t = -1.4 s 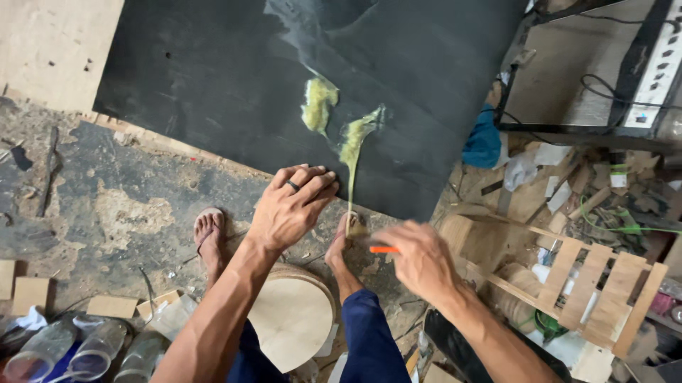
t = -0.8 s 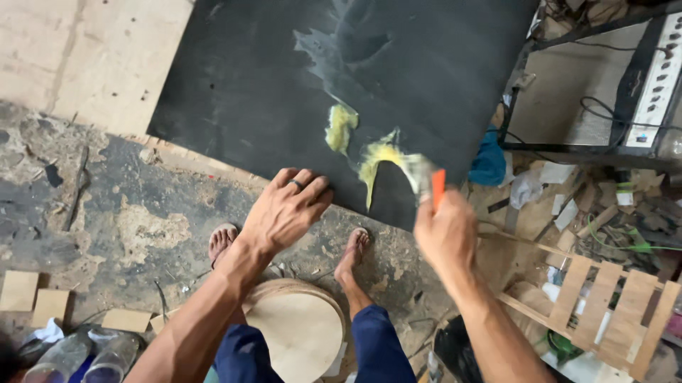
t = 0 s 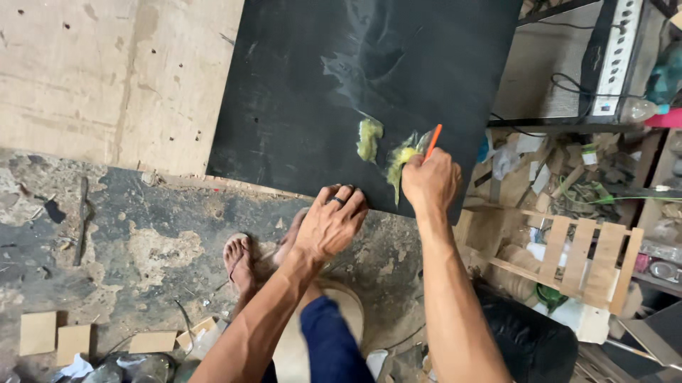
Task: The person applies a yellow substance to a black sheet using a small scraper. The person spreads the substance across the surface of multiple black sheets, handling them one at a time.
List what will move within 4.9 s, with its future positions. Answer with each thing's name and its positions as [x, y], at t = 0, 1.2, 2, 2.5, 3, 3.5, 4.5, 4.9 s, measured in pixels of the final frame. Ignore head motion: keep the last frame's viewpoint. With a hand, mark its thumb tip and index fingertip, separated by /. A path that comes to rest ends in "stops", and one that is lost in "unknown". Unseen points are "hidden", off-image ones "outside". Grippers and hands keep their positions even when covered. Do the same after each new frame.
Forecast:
metal scraper with orange handle: [428, 144] [441, 178] [394, 103] [373, 194] [408, 136] [384, 106] [331, 245] [328, 131]
left hand: [365, 216]/[363, 217] [338, 208]/[340, 188] [339, 199]/[336, 192] [338, 198]/[334, 192] [292, 199]/[287, 188] [283, 189]/[282, 182] [272, 193]/[273, 181] [240, 176]/[251, 164]
right hand: [425, 162]/[426, 171] [444, 191]/[440, 180] [405, 127]/[406, 125] [395, 202]/[373, 191] [418, 145]/[407, 125] [374, 113]/[372, 127] [344, 257]/[321, 245] [336, 161]/[322, 134]

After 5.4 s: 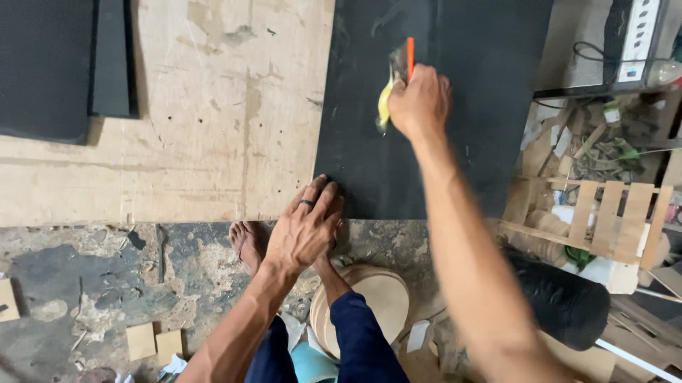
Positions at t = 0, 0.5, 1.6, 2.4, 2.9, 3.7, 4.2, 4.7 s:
metal scraper with orange handle: [403, 64] [379, 219] [385, 53] [397, 210] [382, 128] [340, 164] [334, 185] [323, 212]
left hand: [339, 224]/[341, 203] [335, 221]/[337, 212] [311, 227]/[317, 210] [313, 226]/[313, 218] [318, 227]/[313, 220] [310, 229]/[305, 224] [309, 226]/[302, 227] [275, 187]/[290, 165]
right hand: [399, 86]/[412, 87] [400, 227]/[379, 219] [386, 79]/[393, 83] [385, 214]/[367, 202] [392, 147]/[385, 133] [360, 177]/[339, 164] [360, 194]/[336, 185] [351, 221]/[324, 211]

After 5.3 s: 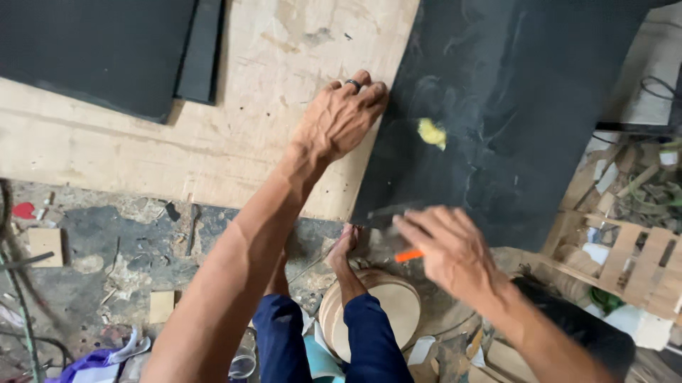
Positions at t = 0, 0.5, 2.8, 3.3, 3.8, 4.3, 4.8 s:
metal scraper with orange handle: [400, 234] [400, 212] hidden [680, 109] outside [648, 198] [538, 200]
large black sheet: [501, 98] [501, 98] [494, 155] [458, 114] [428, 103] stops
left hand: [372, 110]/[376, 103] [381, 102]/[376, 105] [404, 239]/[405, 252] [460, 255]/[449, 275] [480, 258]/[465, 260] [474, 239]/[478, 235] [468, 243]/[472, 237]
right hand: [433, 242]/[402, 224] [425, 232]/[402, 207] outside outside/[679, 110] outside [643, 211]/[646, 217] [556, 216]/[541, 200]

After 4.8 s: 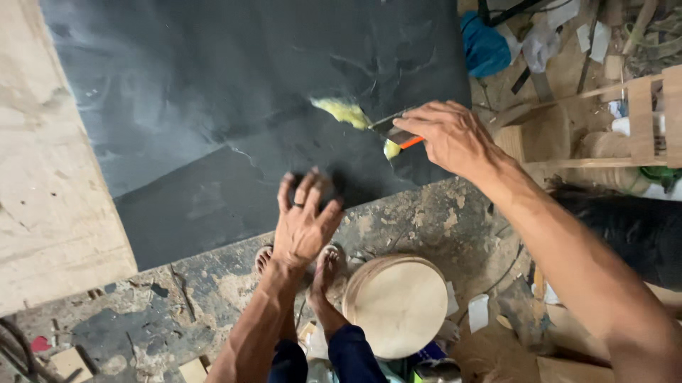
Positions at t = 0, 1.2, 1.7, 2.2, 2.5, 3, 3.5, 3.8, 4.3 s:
metal scraper with orange handle: [400, 132] [419, 143] [330, 54] [401, 201] [439, 195] [391, 186] [286, 26] [330, 142] [368, 211]
left hand: [344, 214]/[341, 207] [340, 218]/[338, 206] [336, 213]/[331, 208] [339, 217]/[336, 204] [341, 225]/[337, 214] [277, 236]/[272, 227] [265, 238]/[261, 229] [271, 236]/[266, 227] [266, 240]/[267, 229]
right hand: [428, 139]/[402, 131] [410, 156]/[415, 162] [351, 70]/[348, 63] [424, 206]/[398, 205] [438, 216]/[430, 206] [388, 203]/[395, 208] [296, 59]/[308, 56] [362, 153]/[334, 148] [374, 221]/[356, 218]

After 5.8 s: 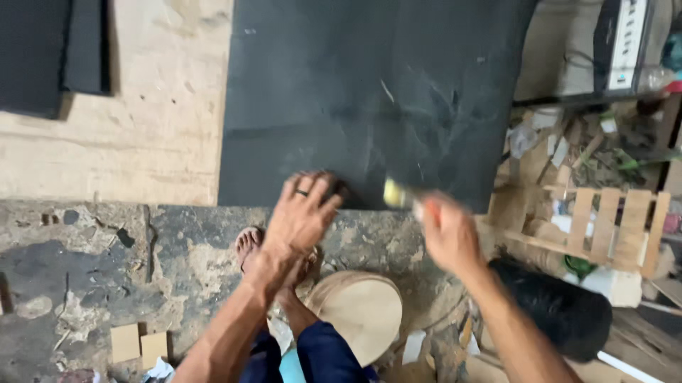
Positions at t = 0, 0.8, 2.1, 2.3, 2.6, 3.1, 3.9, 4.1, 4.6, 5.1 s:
metal scraper with orange handle: [418, 202] [400, 70] [338, 169] [413, 163] [367, 96] [342, 219] [360, 135] [317, 98] [309, 219] [279, 167]
left hand: [337, 214]/[334, 208] [308, 211]/[309, 204] [301, 218]/[307, 202] [301, 217]/[305, 201] [299, 212]/[303, 200] [288, 205]/[294, 196] [246, 210]/[257, 197] [247, 208]/[252, 196] [247, 208]/[246, 195] [213, 215]/[217, 203]
right hand: [419, 212]/[411, 205] [396, 82]/[402, 77] [361, 188]/[340, 163] [400, 175]/[408, 180] [363, 120]/[371, 121] [359, 230]/[336, 221] [359, 144]/[358, 147] [320, 123]/[328, 121] [330, 228]/[306, 221] [301, 191]/[298, 176]

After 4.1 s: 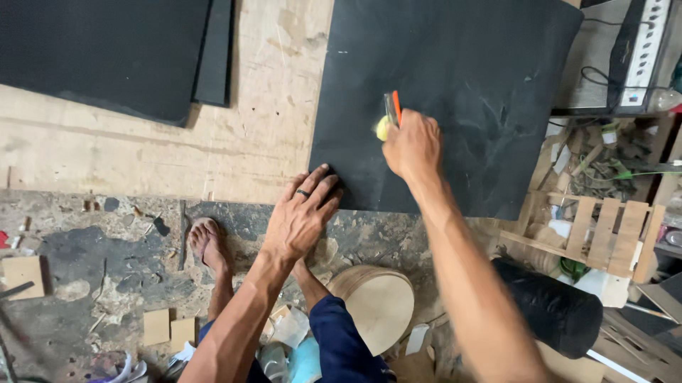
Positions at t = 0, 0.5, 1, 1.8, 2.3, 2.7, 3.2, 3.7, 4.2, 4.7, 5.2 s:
metal scraper with orange handle: [393, 110] [380, 221] [365, 174] [355, 201] [346, 174] [369, 134] [332, 153] [331, 157] [316, 164] [321, 162] [315, 172]
left hand: [337, 210]/[342, 200] [338, 210]/[337, 199] [312, 216]/[316, 206] [306, 208]/[308, 203] [306, 209]/[307, 203] [300, 207]/[300, 204] [297, 205]/[299, 202] [300, 211]/[296, 209] [299, 210]/[295, 210] [300, 212]/[292, 212] [297, 214]/[290, 215]
right hand: [395, 133]/[399, 130] [400, 229]/[377, 222] [385, 197]/[381, 183] [372, 211]/[354, 203] [366, 193]/[358, 168] [364, 156]/[372, 163] [351, 169]/[330, 150] [351, 168]/[329, 153] [339, 176]/[314, 161] [342, 178]/[318, 162] [338, 186]/[312, 170]

